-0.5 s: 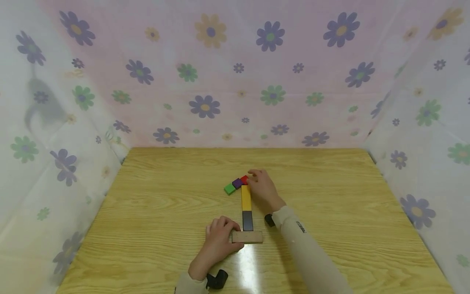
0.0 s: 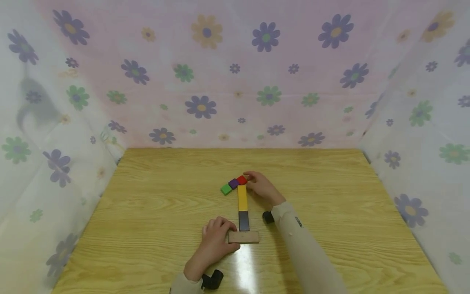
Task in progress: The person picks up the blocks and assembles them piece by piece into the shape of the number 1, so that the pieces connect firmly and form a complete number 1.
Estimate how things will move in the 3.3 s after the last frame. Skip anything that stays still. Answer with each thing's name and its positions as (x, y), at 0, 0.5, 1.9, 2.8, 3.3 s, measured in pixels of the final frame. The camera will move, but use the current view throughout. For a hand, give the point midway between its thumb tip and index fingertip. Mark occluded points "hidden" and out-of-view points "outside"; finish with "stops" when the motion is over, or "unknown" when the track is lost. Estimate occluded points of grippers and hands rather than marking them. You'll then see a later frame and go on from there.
left hand: (243, 240) (234, 218) (231, 188) stops

